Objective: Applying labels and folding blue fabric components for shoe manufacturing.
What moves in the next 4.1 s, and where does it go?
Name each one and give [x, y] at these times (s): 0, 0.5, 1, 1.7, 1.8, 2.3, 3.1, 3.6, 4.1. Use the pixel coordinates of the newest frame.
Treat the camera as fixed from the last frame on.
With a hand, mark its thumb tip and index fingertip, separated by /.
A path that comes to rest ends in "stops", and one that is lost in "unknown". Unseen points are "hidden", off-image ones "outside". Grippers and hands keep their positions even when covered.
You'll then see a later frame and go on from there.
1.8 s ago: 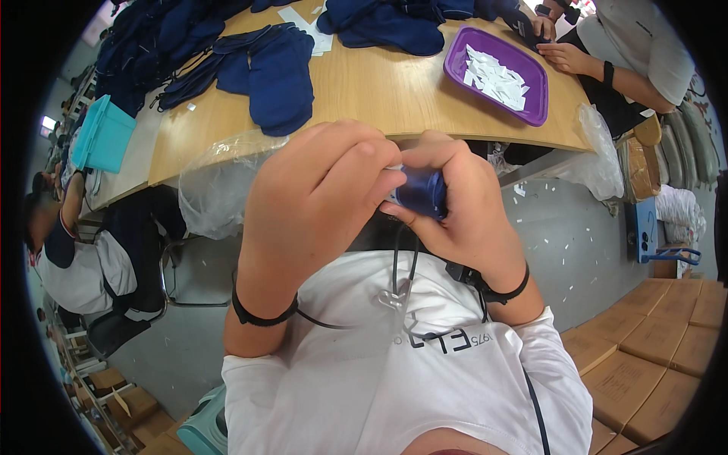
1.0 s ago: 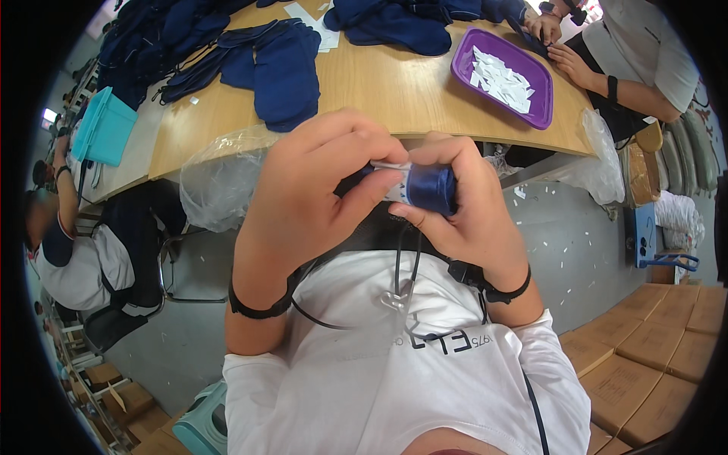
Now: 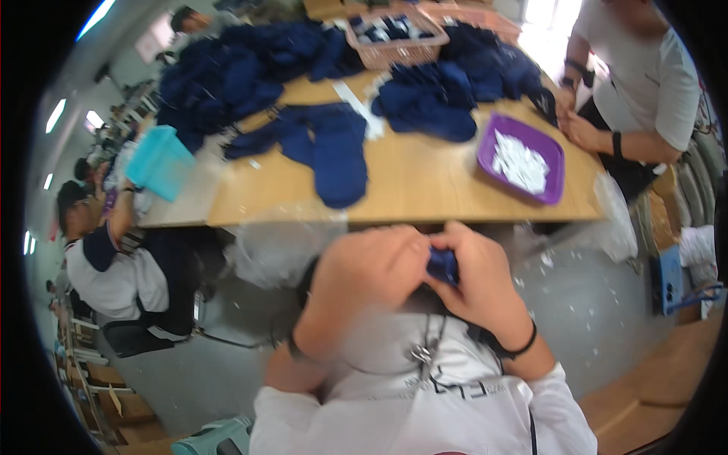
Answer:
rolled navy fabric bundle with white label: [439, 264] [431, 262] [426, 261] [429, 260] [427, 262] [423, 263] [433, 268] [441, 268] [448, 273]
left hand: [415, 258]/[419, 245] [419, 252]/[419, 240] [420, 243]/[418, 239] [414, 246]/[413, 240] [413, 250]/[414, 241] [408, 246]/[414, 242] [417, 256]/[423, 252] [421, 270]/[430, 250] [428, 269]/[440, 258]
right hand: [423, 276]/[436, 240] [415, 276]/[433, 245] [416, 282]/[439, 252] [423, 285]/[441, 250] [421, 286]/[440, 252] [413, 286]/[433, 252] [423, 291]/[438, 252] [426, 297]/[438, 249] [429, 297]/[446, 251]

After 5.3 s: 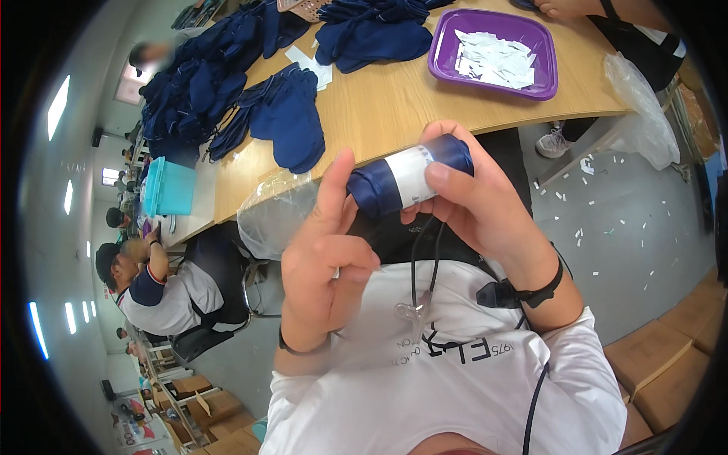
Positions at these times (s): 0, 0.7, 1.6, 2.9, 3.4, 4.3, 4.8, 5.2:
rolled navy fabric bundle with white label: [409, 176] [420, 178] [496, 178] [488, 170] [492, 167] [486, 156] [484, 175] [481, 187]
left hand: [370, 249]/[366, 253] [366, 246]/[351, 246] unknown
right hand: [427, 161]/[416, 137] [412, 185]/[412, 152] [485, 205]/[489, 170] [477, 189]/[481, 154] [480, 188]/[485, 155] [476, 176]/[480, 144] [476, 198]/[479, 162] [473, 210]/[473, 166]

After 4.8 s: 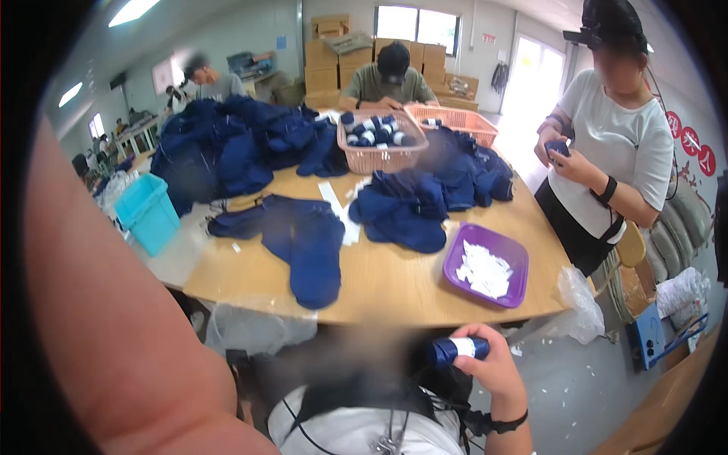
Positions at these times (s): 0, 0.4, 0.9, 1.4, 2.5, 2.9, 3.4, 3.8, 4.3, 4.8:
rolled navy fabric bundle with white label: [460, 349] [460, 357] [428, 359] [405, 345] hidden hidden hidden hidden hidden hidden
navy fabric sock: [315, 260] [315, 260] [315, 260] [315, 260] [315, 260] [322, 246] [319, 161] [438, 316] [381, 267] [390, 284]
right hand: [451, 364]/[456, 340] [453, 371]/[456, 342] [423, 363]/[421, 333] [429, 332]/[386, 352] [420, 373]/[409, 353] [407, 373]/[397, 357] [416, 360]/[416, 331] [422, 352]/[431, 317] [411, 334]/[401, 310] [398, 359]/[392, 322]

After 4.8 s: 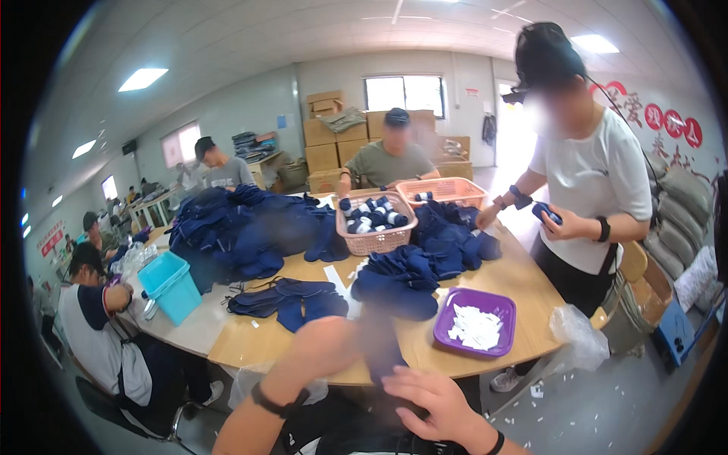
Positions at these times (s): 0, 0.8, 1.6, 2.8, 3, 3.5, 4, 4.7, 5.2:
navy fabric sock: [326, 309] [308, 282] [369, 431] [380, 348] [381, 346] [387, 350] [389, 352] [377, 342] [377, 342]
navy eye mask with piping: hidden hidden hidden hidden hidden hidden hidden [289, 286] [306, 284]
left hand: [358, 359]/[361, 333] [299, 277]/[298, 275] [350, 428]/[365, 429] [367, 315]/[374, 311] [368, 315]/[375, 312] [377, 317]/[382, 313] [395, 346]/[386, 319] [273, 304]/[280, 288] [297, 282]/[295, 280]
right hand: [398, 411]/[389, 380] [408, 383]/[411, 355] outside/[364, 435] [392, 368]/[388, 355] [392, 368]/[389, 354] [405, 384]/[413, 353] [402, 402]/[390, 388] [448, 412]/[439, 404] [426, 419]/[417, 410]

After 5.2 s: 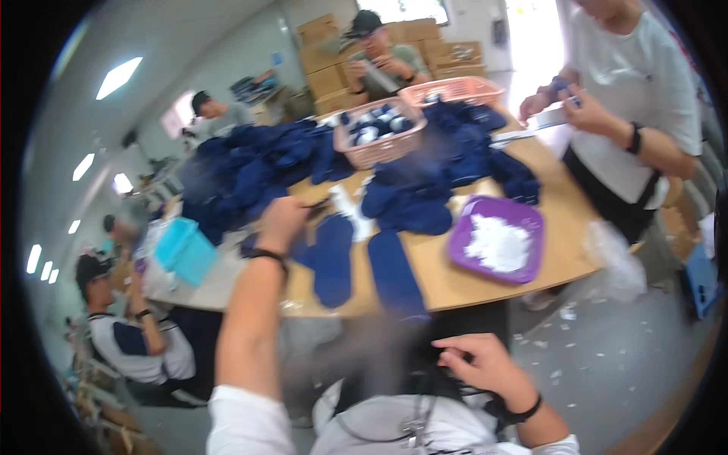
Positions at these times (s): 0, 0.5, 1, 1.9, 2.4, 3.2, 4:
navy eye mask with piping: [312, 208] [447, 324] [384, 314] [339, 326] [352, 330] [382, 313] [363, 276]
left hand: [302, 208]/[300, 207] [435, 391]/[436, 370] [431, 349]/[411, 329] [394, 347]/[389, 315] [403, 356]/[406, 345] [390, 340]/[397, 331] [350, 282]/[359, 290]
right hand: [447, 357]/[437, 346] [466, 335]/[434, 303] [483, 314]/[426, 293] [417, 288]/[389, 292] [425, 294]/[395, 301] [419, 301]/[396, 304] [420, 326]/[412, 307]

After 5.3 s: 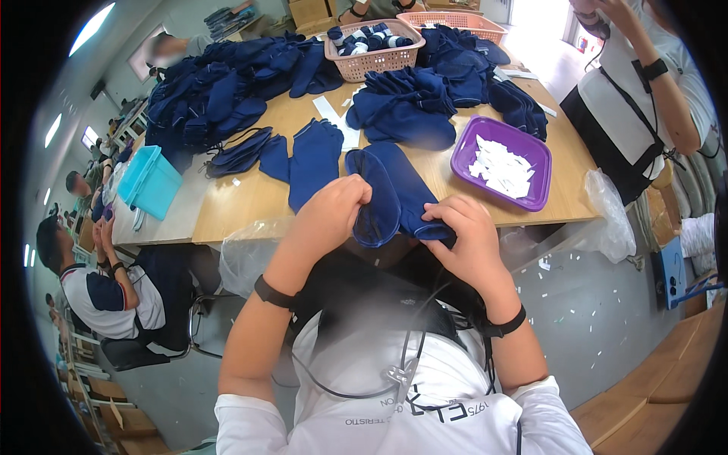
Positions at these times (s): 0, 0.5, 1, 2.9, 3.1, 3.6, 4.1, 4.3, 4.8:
navy fabric sock: [406, 191] [406, 195] [390, 196] [434, 206] [393, 203] [302, 146] [376, 194] [375, 191] [384, 196]
navy eye mask with piping: [374, 198] [367, 200] [364, 189] [364, 189] [364, 189] [369, 188] [370, 161] [370, 160] [373, 169]
left hand: [358, 205]/[364, 194] [375, 149]/[371, 151] [374, 140]/[364, 131] [432, 236]/[439, 202] [361, 202]/[360, 178] [292, 173]/[281, 145] [380, 237]/[383, 191] [384, 241]/[390, 197] [381, 237]/[390, 219]
right hand: [432, 239]/[433, 220] [434, 236]/[433, 221] [429, 246]/[428, 229] [476, 249]/[466, 213] [452, 235]/[445, 203] [404, 234]/[392, 212] [406, 234]/[404, 210] [407, 234]/[406, 202] [412, 238]/[404, 220]

